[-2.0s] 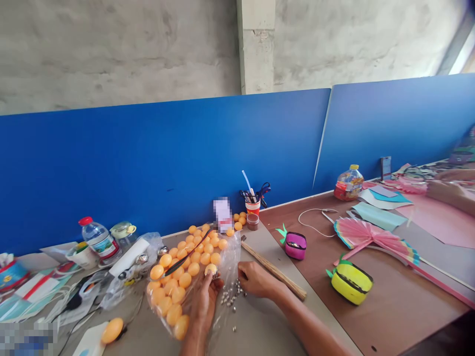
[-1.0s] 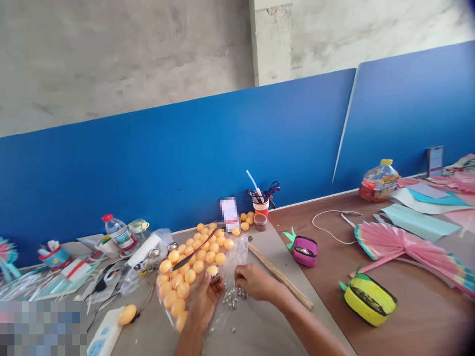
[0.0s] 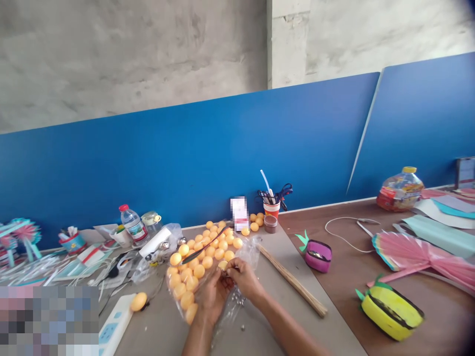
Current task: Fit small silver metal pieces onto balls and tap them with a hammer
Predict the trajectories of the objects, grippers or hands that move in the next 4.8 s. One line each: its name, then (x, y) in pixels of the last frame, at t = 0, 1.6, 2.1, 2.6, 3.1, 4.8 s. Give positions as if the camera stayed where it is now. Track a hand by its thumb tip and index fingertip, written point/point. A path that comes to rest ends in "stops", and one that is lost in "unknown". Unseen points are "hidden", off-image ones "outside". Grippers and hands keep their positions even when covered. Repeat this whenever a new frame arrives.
right hand: (227, 272)/(229, 272) (228, 272)/(232, 272) (237, 261)/(240, 263) (265, 282)/(258, 280) (258, 278)/(252, 280) (233, 271)/(236, 273)

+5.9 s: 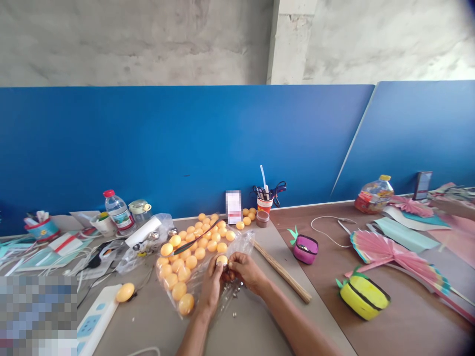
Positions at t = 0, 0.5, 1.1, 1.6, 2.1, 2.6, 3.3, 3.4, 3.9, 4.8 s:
right hand: (225, 264)/(230, 266) (227, 261)/(232, 263) (251, 268)/(251, 268) (246, 275)/(238, 270) (245, 266)/(245, 269) (241, 262)/(245, 258) (228, 260)/(232, 260) (227, 261)/(231, 262) (226, 264)/(230, 265) (234, 256)/(237, 257)

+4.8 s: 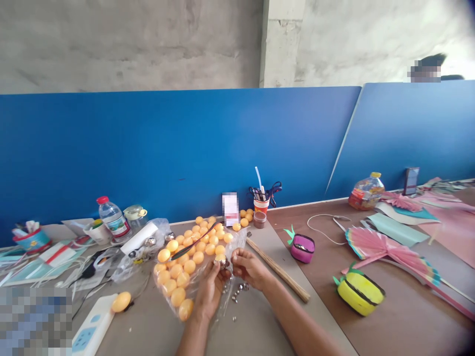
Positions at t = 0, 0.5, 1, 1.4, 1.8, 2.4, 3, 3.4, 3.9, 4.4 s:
orange ball with silver metal fittings: (220, 260) (215, 259) (215, 260) (215, 259) stops
left hand: (220, 260)/(222, 260) (214, 258)/(216, 259) (214, 258)/(216, 259) (212, 257)/(215, 258) (209, 257)/(215, 258) (208, 256)/(213, 262) (206, 255)/(212, 259) (215, 259)/(212, 257) (216, 262)/(210, 249) (218, 262)/(213, 249)
right hand: (232, 259)/(236, 259) (246, 283)/(239, 280) (249, 282)/(243, 277) (249, 275)/(243, 270) (251, 274)/(244, 266) (243, 288)/(236, 276) (234, 274)/(237, 275) (229, 265)/(233, 264) (222, 256)/(226, 253) (221, 262)/(224, 262)

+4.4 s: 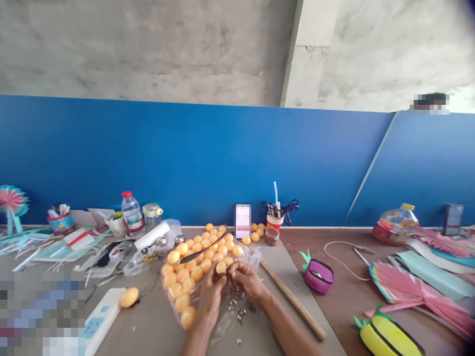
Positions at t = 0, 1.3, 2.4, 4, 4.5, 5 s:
left hand: (227, 273)/(222, 259) (224, 278)/(220, 263) (223, 282)/(221, 264) (222, 269)/(220, 263) (223, 269)/(222, 264) (227, 271)/(221, 263)
right hand: (232, 274)/(233, 274) (228, 277)/(231, 278) (228, 278)/(231, 277) (260, 259)/(262, 259) (246, 275)/(239, 274) (267, 246)/(268, 248)

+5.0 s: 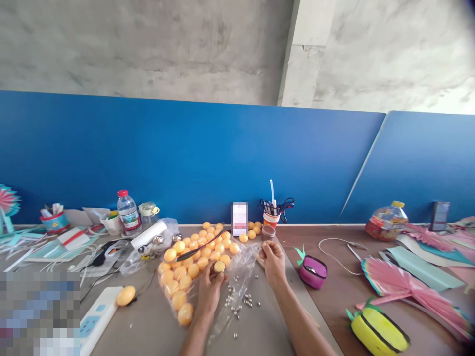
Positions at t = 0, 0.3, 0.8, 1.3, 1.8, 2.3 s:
right hand: (263, 243)/(264, 246) (239, 256)/(238, 257) (230, 269)/(229, 269) (229, 271)/(229, 272) stops

